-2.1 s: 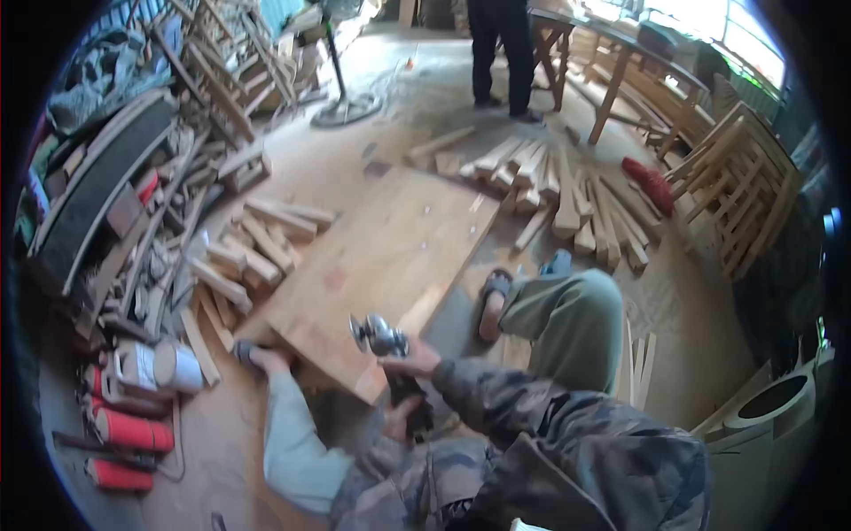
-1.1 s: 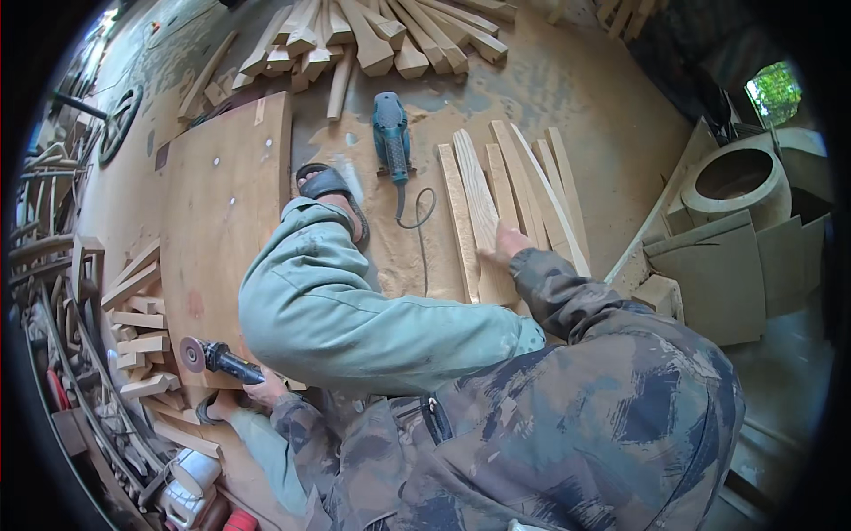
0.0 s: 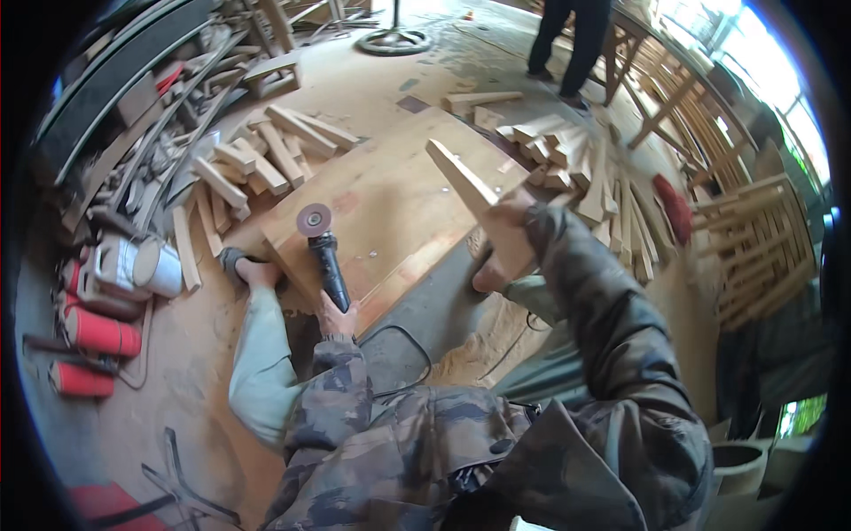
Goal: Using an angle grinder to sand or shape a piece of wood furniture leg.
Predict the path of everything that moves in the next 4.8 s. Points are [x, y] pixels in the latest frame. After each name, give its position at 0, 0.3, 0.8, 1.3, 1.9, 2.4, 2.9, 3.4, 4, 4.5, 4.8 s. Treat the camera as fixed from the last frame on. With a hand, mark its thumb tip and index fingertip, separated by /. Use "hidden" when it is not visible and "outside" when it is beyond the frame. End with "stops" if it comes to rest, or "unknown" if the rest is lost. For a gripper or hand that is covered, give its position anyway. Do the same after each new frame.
tapered wooden furniture leg: [481, 202] [401, 227] [401, 227] [401, 227] [415, 212] [426, 227] [430, 222] [435, 218] [432, 225] [430, 211] [423, 172]
left hand: [358, 303]/[320, 290] [354, 296]/[321, 291] [351, 298]/[315, 290] [351, 337]/[333, 316] [396, 288]/[359, 262] [421, 274]/[396, 277] [406, 223]/[438, 239] [385, 222]/[440, 249] [377, 232]/[430, 254] [371, 211]/[424, 234] [388, 174]/[411, 167]
right hand: [489, 211]/[497, 205] [442, 222]/[450, 209] [470, 175]/[470, 156] [441, 126]/[449, 113] [498, 261]/[492, 233] [505, 257]/[501, 234] [473, 293]/[470, 269] [471, 278]/[467, 270] [501, 263]/[496, 260] [494, 262]/[496, 253] [484, 284]/[491, 270]

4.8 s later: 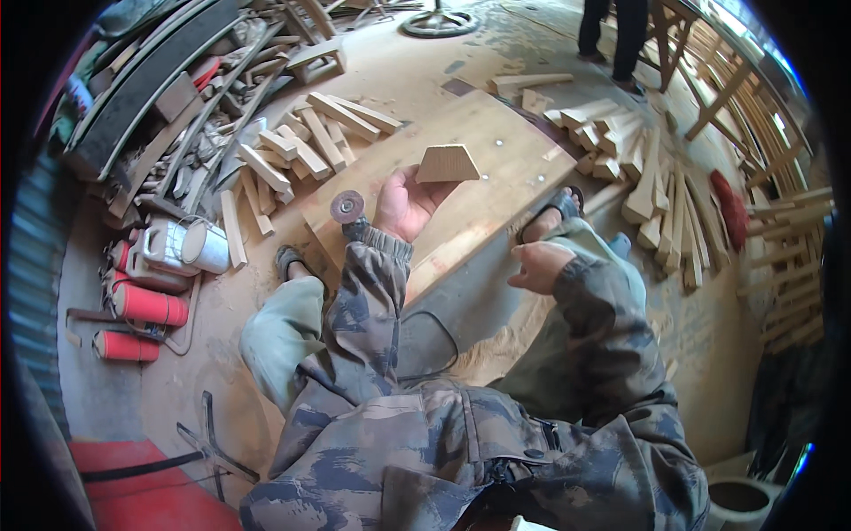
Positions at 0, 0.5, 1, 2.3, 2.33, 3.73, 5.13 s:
black and silver angle grinder: [352, 226] [352, 226] [352, 226] [477, 287] [482, 287] [489, 270] [492, 231]
tapered wooden furniture leg: [447, 163] [450, 147] [453, 212] [432, 208] [432, 208] [416, 247] [407, 260]
left hand: [415, 164]/[440, 157] [418, 157]/[443, 146] [416, 244]/[424, 242] [480, 344]/[478, 304] [481, 348]/[477, 302] [388, 304]/[367, 275] [374, 321]/[354, 286]
right hand: [513, 281]/[523, 266] [490, 279]/[497, 260] [495, 279]/[499, 253] [473, 255]/[465, 259] [476, 256]/[468, 261] [480, 255]/[485, 258] [487, 242]/[512, 216]

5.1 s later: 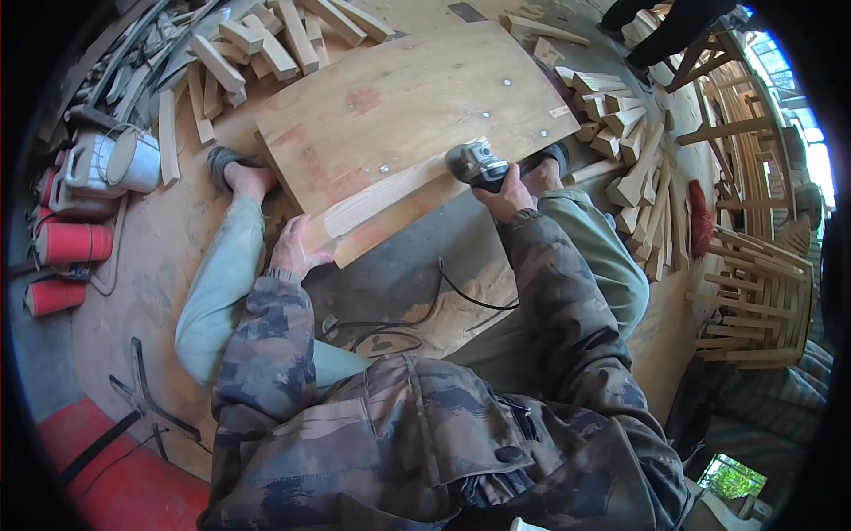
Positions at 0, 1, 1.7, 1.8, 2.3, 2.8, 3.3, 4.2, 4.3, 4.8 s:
black and silver angle grinder: [489, 181] [513, 175] [497, 203] [485, 202] [390, 216] [412, 213] [395, 220] [379, 206] [391, 200] [486, 174]
tapered wooden furniture leg: [386, 195] [394, 188] [383, 187] [382, 190] [358, 205] [354, 210] [352, 209] [360, 200] [353, 206] [368, 199]
left hand: [327, 258]/[307, 214] [326, 261]/[302, 214] [326, 242]/[311, 216] [327, 245]/[311, 220] [312, 261]/[299, 234] stops
right hand: [475, 189]/[506, 167] [498, 173]/[529, 164] [480, 180]/[486, 176] [464, 188]/[479, 176] [382, 243]/[409, 187] [404, 241]/[429, 190] [394, 246]/[416, 191] [379, 232]/[402, 177] [389, 227]/[413, 173] [466, 178]/[502, 162]

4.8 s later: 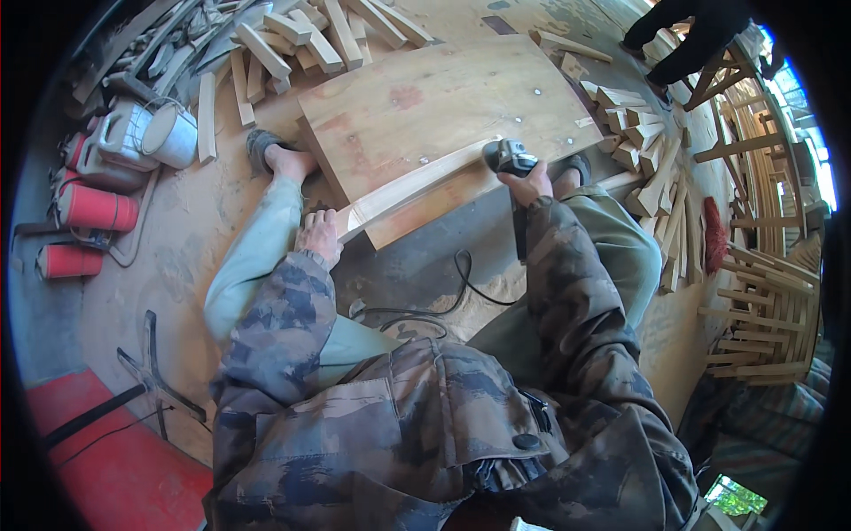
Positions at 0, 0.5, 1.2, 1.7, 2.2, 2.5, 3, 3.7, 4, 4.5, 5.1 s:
black and silver angle grinder: [516, 175] [412, 200] [486, 171] [442, 182] [460, 172] [489, 167] [442, 188] [438, 189] [516, 162] [402, 204] [506, 160]
right hand: [498, 177]/[530, 165] [410, 223]/[437, 178] [467, 189]/[500, 171] [440, 205]/[469, 168] [456, 192]/[483, 168] [481, 189]/[505, 167] [447, 207]/[468, 173] [444, 211]/[465, 179] [502, 179]/[531, 160] [400, 226]/[426, 183] [493, 179]/[524, 160]

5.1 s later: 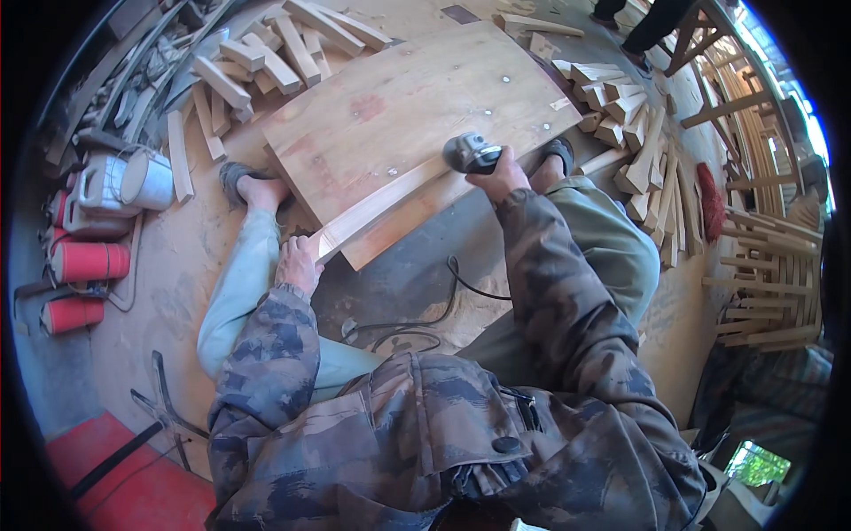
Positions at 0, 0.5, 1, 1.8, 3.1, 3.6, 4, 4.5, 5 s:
black and silver angle grinder: [480, 158] [421, 191] [436, 180] [504, 174] [474, 167] [438, 185] [508, 150] [468, 181] [389, 232]
left hand: [320, 268]/[305, 244] [316, 271]/[301, 245] [314, 269]/[300, 244] [337, 263]/[297, 231] [329, 276]/[308, 232] [325, 278]/[304, 234] [325, 273]/[307, 228] [327, 259]/[309, 233] [333, 267]/[318, 243]
right hand: [469, 180]/[499, 154] [423, 215]/[446, 178] [434, 202]/[459, 170] [480, 164]/[500, 152] [463, 189]/[492, 156] [436, 205]/[461, 172] [493, 165]/[527, 151] [448, 191]/[477, 166] [387, 259]/[405, 209]

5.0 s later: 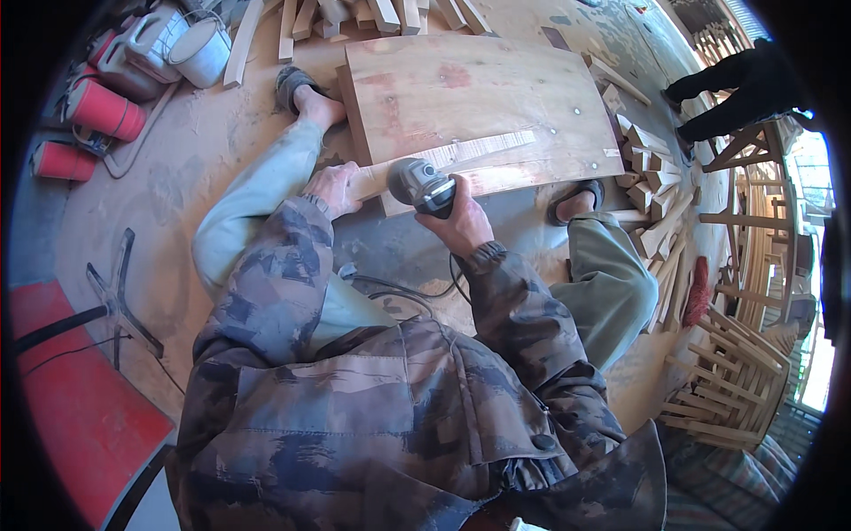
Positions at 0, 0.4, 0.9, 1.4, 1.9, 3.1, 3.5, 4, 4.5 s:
black and silver angle grinder: [432, 192] [439, 187] [431, 182] [420, 175] [510, 160] [487, 160] [447, 170] [505, 159] [448, 165]
tapered wooden furniture leg: [439, 159] [443, 158] [442, 157] [439, 155] [433, 160] [424, 162] [420, 164] [427, 163] [437, 159]
right hand: [421, 217]/[455, 179] [428, 211]/[463, 172] [424, 206]/[458, 166] [414, 201]/[450, 161] [490, 178]/[526, 165] [476, 178]/[511, 163] [439, 198]/[471, 162] [485, 176]/[519, 163] [441, 190]/[474, 159]

